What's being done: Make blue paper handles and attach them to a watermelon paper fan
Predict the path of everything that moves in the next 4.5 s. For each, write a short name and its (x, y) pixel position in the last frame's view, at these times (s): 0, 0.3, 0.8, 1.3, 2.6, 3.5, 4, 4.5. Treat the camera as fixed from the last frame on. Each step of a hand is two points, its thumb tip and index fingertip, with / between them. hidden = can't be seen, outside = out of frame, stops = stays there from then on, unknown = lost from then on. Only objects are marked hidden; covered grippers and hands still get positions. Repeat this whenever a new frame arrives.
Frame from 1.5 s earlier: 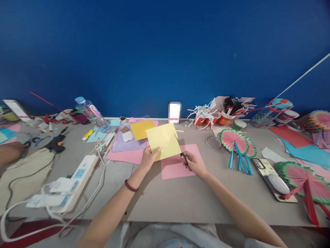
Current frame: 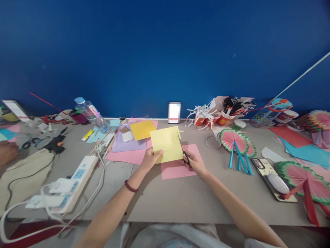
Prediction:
pale yellow paper sheet: (167, 144) (167, 145) (167, 145) (168, 145) (169, 147) (170, 149) (166, 144) (155, 136)
left hand: (164, 150)/(165, 148) (165, 151)/(166, 149) (165, 151)/(166, 150) (165, 151)/(166, 150) (167, 153)/(167, 152) (168, 156)/(169, 153) (164, 150)/(164, 148) (155, 143)/(155, 141)

